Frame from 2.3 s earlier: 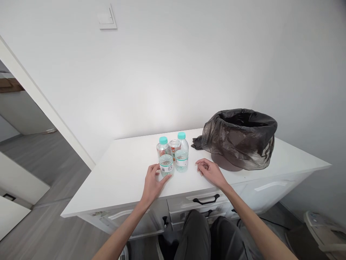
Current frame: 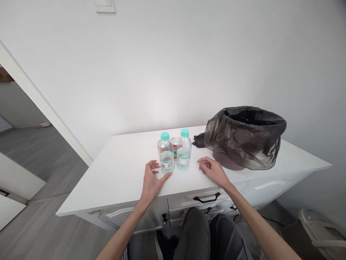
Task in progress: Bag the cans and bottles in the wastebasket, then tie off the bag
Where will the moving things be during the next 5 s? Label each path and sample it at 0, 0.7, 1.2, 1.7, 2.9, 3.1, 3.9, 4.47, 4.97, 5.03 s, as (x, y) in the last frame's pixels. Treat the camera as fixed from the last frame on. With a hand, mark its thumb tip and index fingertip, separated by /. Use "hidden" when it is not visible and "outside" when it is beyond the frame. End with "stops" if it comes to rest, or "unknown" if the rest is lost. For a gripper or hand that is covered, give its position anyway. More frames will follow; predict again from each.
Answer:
left hand: (169, 172)/(156, 163) (169, 172)/(155, 162) (175, 174)/(154, 153) (175, 175)/(155, 151) (169, 173)/(155, 156) (169, 175)/(155, 157) (143, 171)/(137, 156) (137, 170)/(132, 163) stops
right hand: (200, 164)/(198, 163) (200, 164)/(198, 164) (198, 165)/(196, 164) (199, 165)/(197, 164) (186, 169)/(188, 166) (186, 168)/(187, 166) (197, 156)/(197, 149) (187, 137)/(179, 133) (176, 135)/(175, 132) (176, 136)/(175, 132)

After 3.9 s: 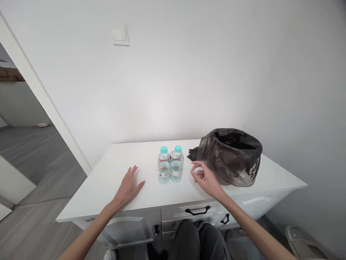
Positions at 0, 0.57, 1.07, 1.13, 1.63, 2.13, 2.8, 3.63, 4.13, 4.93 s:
clear plastic bottle with teal cap: (164, 165) (164, 165) (164, 165) (164, 165) (164, 165) (164, 165) (164, 165) (164, 165) (163, 167) (247, 135)
clear plastic bottle with teal cap: (176, 165) (176, 165) (176, 165) (177, 166) (180, 167) (243, 127) (235, 138) hidden hidden hidden
left hand: (143, 182)/(138, 167) (137, 181)/(133, 173) stops
right hand: (192, 172)/(192, 165) (184, 153)/(177, 149) (175, 153)/(174, 149) (174, 153)/(174, 150) (180, 157)/(179, 154) (263, 128)/(261, 114) (233, 136)/(234, 133) (230, 139)/(226, 138) (158, 156)/(158, 149) (250, 127)/(254, 123)

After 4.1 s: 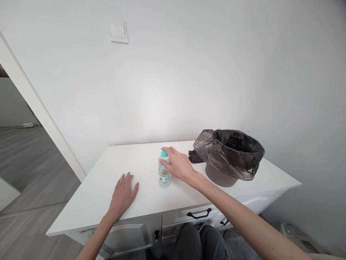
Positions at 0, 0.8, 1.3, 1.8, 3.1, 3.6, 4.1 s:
clear plastic bottle with teal cap: (164, 170) (251, 137) (247, 148) (228, 154) stops
orange soda can: (165, 162) (165, 162) (165, 162) (165, 162) (165, 162) (155, 151) (143, 140)
orange soda can: (177, 162) (177, 162) (177, 162) (177, 162) hidden hidden (148, 123)
translucent black trash bag: (229, 152) (229, 152) (229, 152) (229, 152) (208, 164) (204, 163) (200, 166)
small brown wastebasket: (225, 165) (225, 165) (225, 165) (225, 165) (210, 177) (207, 175) (200, 174)
left hand: (137, 184)/(133, 177) (138, 183)/(133, 176) (138, 183)/(133, 176) (138, 183)/(134, 177) (147, 178)/(145, 169) unknown
right hand: (161, 159)/(160, 152) (255, 129)/(258, 125) (247, 146)/(246, 146) (215, 156)/(207, 152) (215, 164)/(213, 164) (207, 165)/(206, 165) (197, 153)/(194, 133)

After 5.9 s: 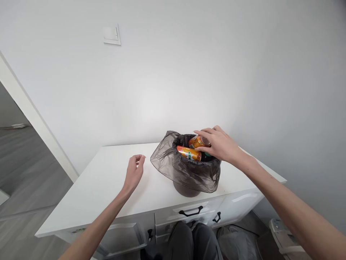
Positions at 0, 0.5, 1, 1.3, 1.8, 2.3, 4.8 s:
translucent black trash bag: (187, 165) (188, 165) (190, 164) (190, 164) (190, 163) (200, 152) (194, 123)
left hand: (144, 155)/(145, 157) (154, 151)/(156, 156) (160, 141)/(162, 145) (173, 141)/(168, 143) (171, 133)/(167, 142) (171, 132)/(166, 142) (196, 125)/(189, 131)
right hand: (199, 147)/(195, 133) (212, 134)/(212, 136) (221, 154)/(217, 159) (223, 153)/(222, 154) (218, 157)/(217, 163) (239, 127)/(238, 130) (203, 107)/(202, 105)

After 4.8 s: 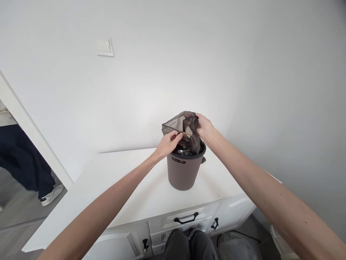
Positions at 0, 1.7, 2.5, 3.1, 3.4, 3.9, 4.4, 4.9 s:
translucent black trash bag: (184, 131) (181, 126) (180, 127) (172, 126) (180, 127) (150, 87) (117, 242) (139, 248)
small brown wastebasket: (184, 167) (184, 167) (173, 157) (173, 159) (173, 160) (172, 166) (149, 202) (149, 202)
left hand: (185, 132)/(179, 139) (183, 129)/(179, 127) (181, 114)/(184, 117) (169, 107)/(170, 113) (183, 112)/(180, 119) (105, 32)/(117, 48) (114, 164)/(120, 170) (72, 186)/(78, 189)
right hand: (194, 114)/(193, 112) (189, 111)/(191, 111) (183, 151)/(182, 147) (180, 152)/(185, 146) (178, 151)/(186, 145) (180, 148)/(183, 138) (130, 171)/(128, 173) (188, 151)/(180, 159)

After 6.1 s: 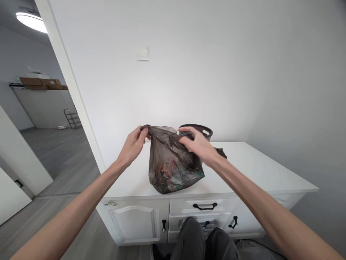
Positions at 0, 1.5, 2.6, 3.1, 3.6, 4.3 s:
translucent black trash bag: (173, 162) (176, 174) (177, 179) (177, 182) (183, 183) (184, 187)
left hand: (150, 127)/(152, 134) (187, 156)/(180, 151) (191, 149)/(188, 163) (194, 164)/(192, 169) (186, 153)/(182, 166) (187, 145)/(193, 152)
right hand: (182, 134)/(182, 131) (186, 130)/(187, 142) (194, 142)/(191, 151) (191, 144)/(187, 150) (191, 162)/(187, 159) (194, 159)/(184, 156)

